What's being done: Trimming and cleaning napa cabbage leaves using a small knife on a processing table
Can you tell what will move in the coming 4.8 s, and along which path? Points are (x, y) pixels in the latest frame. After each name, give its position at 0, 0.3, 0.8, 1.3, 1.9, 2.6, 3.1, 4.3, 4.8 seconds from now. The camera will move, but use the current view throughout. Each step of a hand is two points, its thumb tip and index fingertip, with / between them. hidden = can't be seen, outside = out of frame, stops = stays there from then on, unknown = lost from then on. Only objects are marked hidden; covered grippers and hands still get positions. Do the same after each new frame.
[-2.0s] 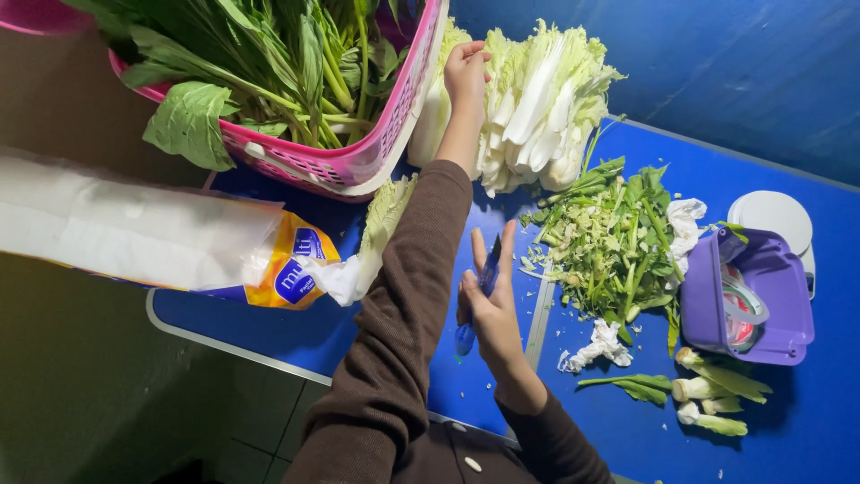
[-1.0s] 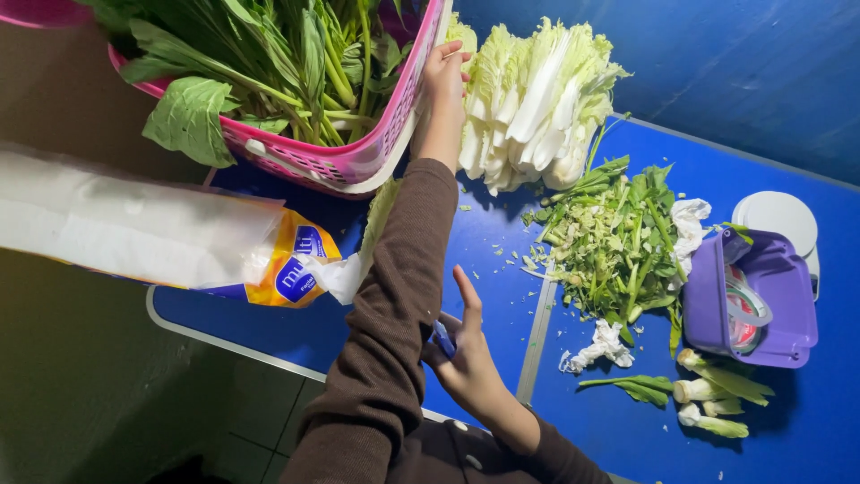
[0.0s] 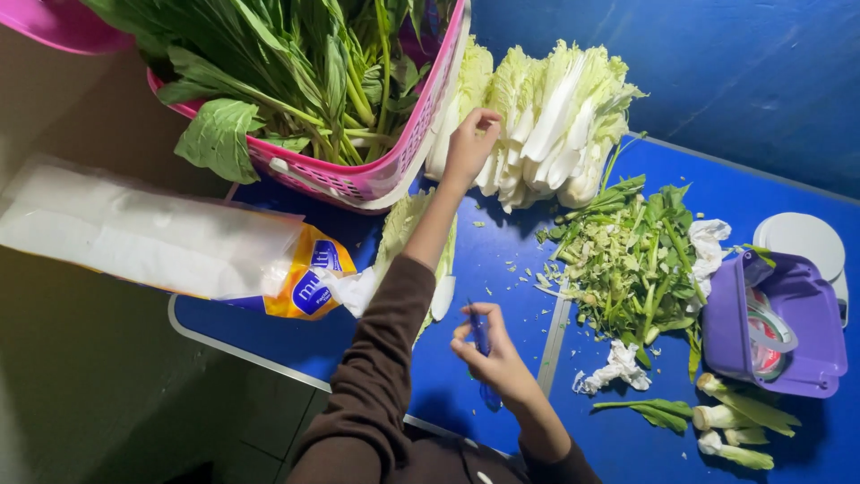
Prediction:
blue utility knife: (484, 352) (526, 333) (534, 345) (523, 346) (554, 327) (578, 283) (581, 259) (580, 270) (565, 277)
narrow napa cabbage leaf: (417, 249) (417, 249) (417, 249) (415, 249) (444, 219) (531, 209) (531, 200) (536, 201) (521, 209)
left hand: (496, 126)/(501, 123) (432, 230)/(426, 224) (436, 266)/(425, 252) (443, 253)/(436, 245) (450, 223)/(443, 232) (542, 239)/(525, 216) (535, 233)/(519, 214) (555, 234)/(547, 230) (545, 226)/(539, 214)
right hand: (453, 341)/(463, 314) (507, 324)/(533, 298) (541, 320)/(532, 299) (522, 329)/(516, 307) (558, 312)/(541, 289) (585, 265)/(591, 218) (573, 269)/(597, 239) (595, 243)/(597, 221) (572, 263)/(570, 219)

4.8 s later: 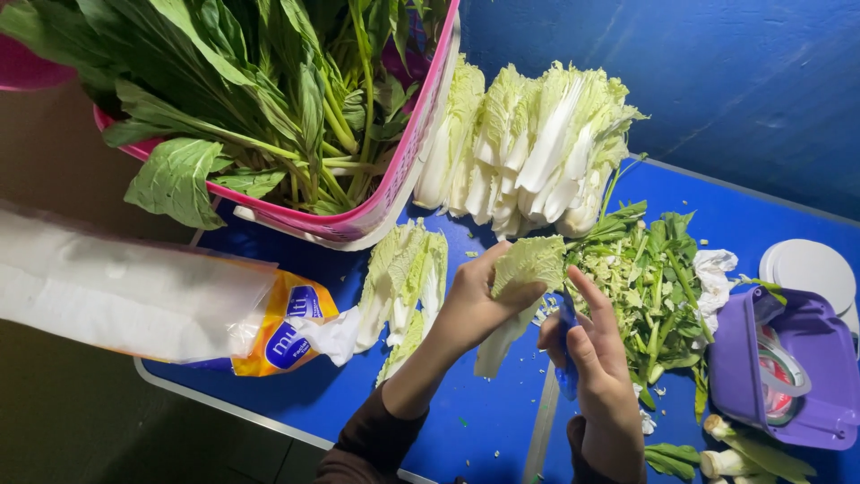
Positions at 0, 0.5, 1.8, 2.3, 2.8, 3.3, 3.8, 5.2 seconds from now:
blue utility knife: (568, 343) (546, 360) (566, 345) (561, 337) (565, 339) (563, 338) (566, 333) (573, 351)
narrow napa cabbage leaf: (519, 289) (487, 275) (482, 254) (467, 270) (467, 313) (470, 327) (474, 316) (466, 317)
left hand: (545, 285)/(537, 266) (507, 254)/(476, 263) (498, 258)/(493, 229) (528, 275)/(518, 275) (536, 301)/(517, 315) (542, 301)/(528, 318) (540, 302)/(520, 318) (535, 299)/(513, 318)
right hand: (577, 330)/(572, 272) (539, 337)/(526, 274) (566, 332)/(587, 272) (562, 350)/(588, 275) (562, 357)/(569, 329) (560, 357)/(569, 330) (559, 351)/(577, 325) (584, 359)/(579, 297)

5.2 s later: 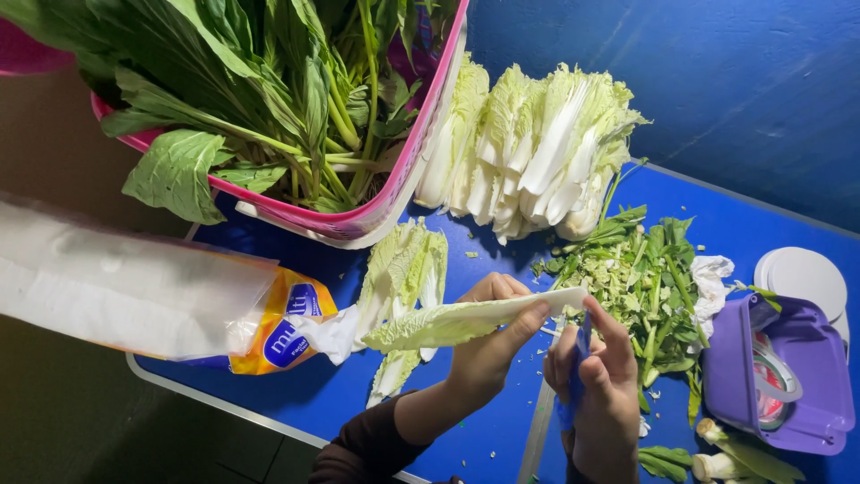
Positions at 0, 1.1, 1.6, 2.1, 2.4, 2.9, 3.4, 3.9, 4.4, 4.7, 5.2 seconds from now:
blue utility knife: (579, 356) (677, 343) (654, 346) (613, 346) (617, 341) (610, 341) (612, 350) (613, 348) (624, 355) (611, 334) (561, 315)
narrow napa cabbage leaf: (473, 320) (472, 290) (522, 311) (565, 324) (564, 340) (556, 325) (565, 317) (556, 287) (548, 281) (552, 281) (501, 246)
left hand: (543, 303)/(520, 321) (546, 303)/(523, 313) (536, 339)/(508, 337) (559, 377)/(553, 336) (580, 330)/(576, 311) (554, 302)/(561, 297) (556, 300)/(562, 300) (536, 289)/(573, 289) (555, 300)/(554, 280) (561, 301)/(558, 281) (502, 239)/(500, 214)
right hand: (591, 365)/(585, 302) (724, 315)/(710, 282) (679, 328)/(679, 288) (576, 322)/(610, 289) (588, 318)/(614, 282) (605, 314)/(611, 282) (612, 326)/(608, 287) (598, 334)/(614, 280) (618, 324)/(621, 291) (571, 324)/(604, 275) (522, 321)/(545, 268)

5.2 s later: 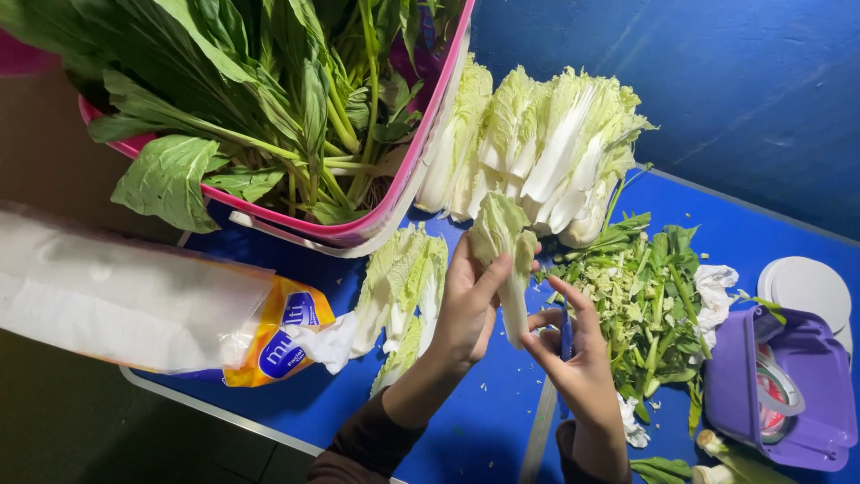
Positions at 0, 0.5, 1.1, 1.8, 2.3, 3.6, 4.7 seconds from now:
blue utility knife: (566, 331) (554, 312) (594, 222) (535, 374) (534, 374) (520, 296) (587, 370)
narrow napa cabbage leaf: (505, 258) (506, 264) (580, 128) stops
broad napa cabbage leaf: hidden hidden hidden hidden hidden (488, 268) (567, 248)
left hand: (507, 253)/(505, 226) (434, 229)/(400, 201) (406, 233)/(396, 195) (381, 257)/(384, 210) (340, 279)/(345, 219) (384, 324)/(379, 299) (540, 323)/(548, 285)
right hand: (526, 336)/(550, 281) (527, 294)/(543, 259) (571, 209)/(613, 174) (520, 343)/(514, 356) (519, 348)/(510, 357) (509, 297)/(517, 263) (571, 347)/(615, 343)

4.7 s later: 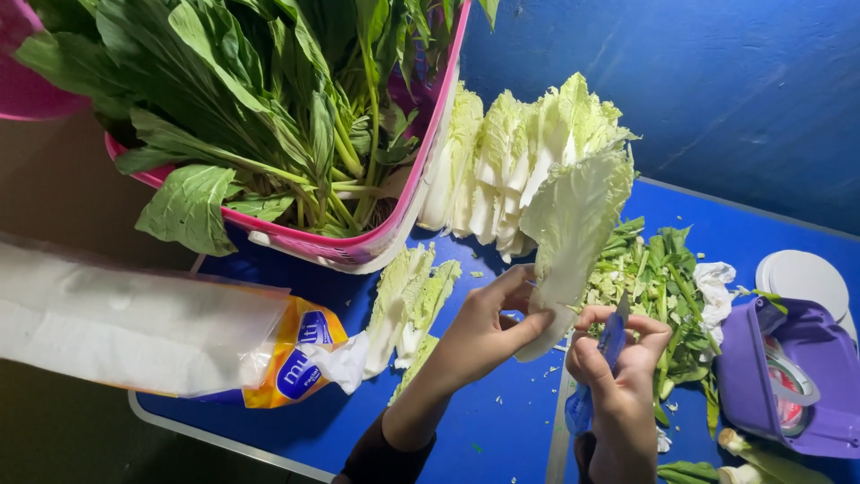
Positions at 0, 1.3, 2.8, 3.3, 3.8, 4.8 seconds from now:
blue utility knife: (602, 360) (573, 351) (564, 349) (559, 342) (553, 347) (564, 380)
broad napa cabbage leaf: (571, 242) (467, 198) (488, 210) (495, 200) (516, 211) (536, 290)
left hand: (553, 316)/(556, 280) (486, 275)/(479, 218) (497, 292)/(492, 221) (504, 300)/(511, 237) (520, 307)/(526, 242) (525, 314)/(515, 227)
right hand: (584, 339)/(627, 331) (558, 362)/(570, 306) (539, 349)/(557, 303) (539, 345)/(562, 300) (549, 340)/(545, 298) (587, 358)/(569, 310)

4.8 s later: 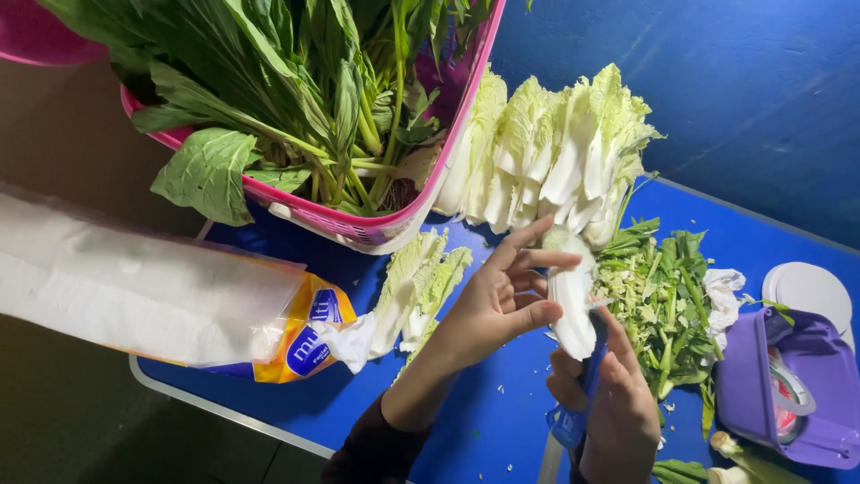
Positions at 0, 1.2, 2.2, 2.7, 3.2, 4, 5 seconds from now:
blue utility knife: (583, 376) (644, 327) (615, 357) (601, 346) (606, 349) (625, 364) (628, 371)
broad napa cabbage leaf: (570, 285) (565, 280) (583, 272) (581, 270) (586, 269) (578, 260) (591, 269)
left hand: (558, 309)/(550, 219) (559, 321)/(546, 219) (576, 337)/(576, 241) (571, 337)/(578, 242) (575, 337)/(579, 241) (568, 329)/(566, 233) (571, 337)/(581, 244)
right hand: (610, 357)/(593, 308) (635, 338)/(659, 293) (615, 373)/(637, 307) (600, 366)/(602, 311) (606, 361)/(610, 300) (627, 375)/(633, 294) (605, 347)/(598, 324)

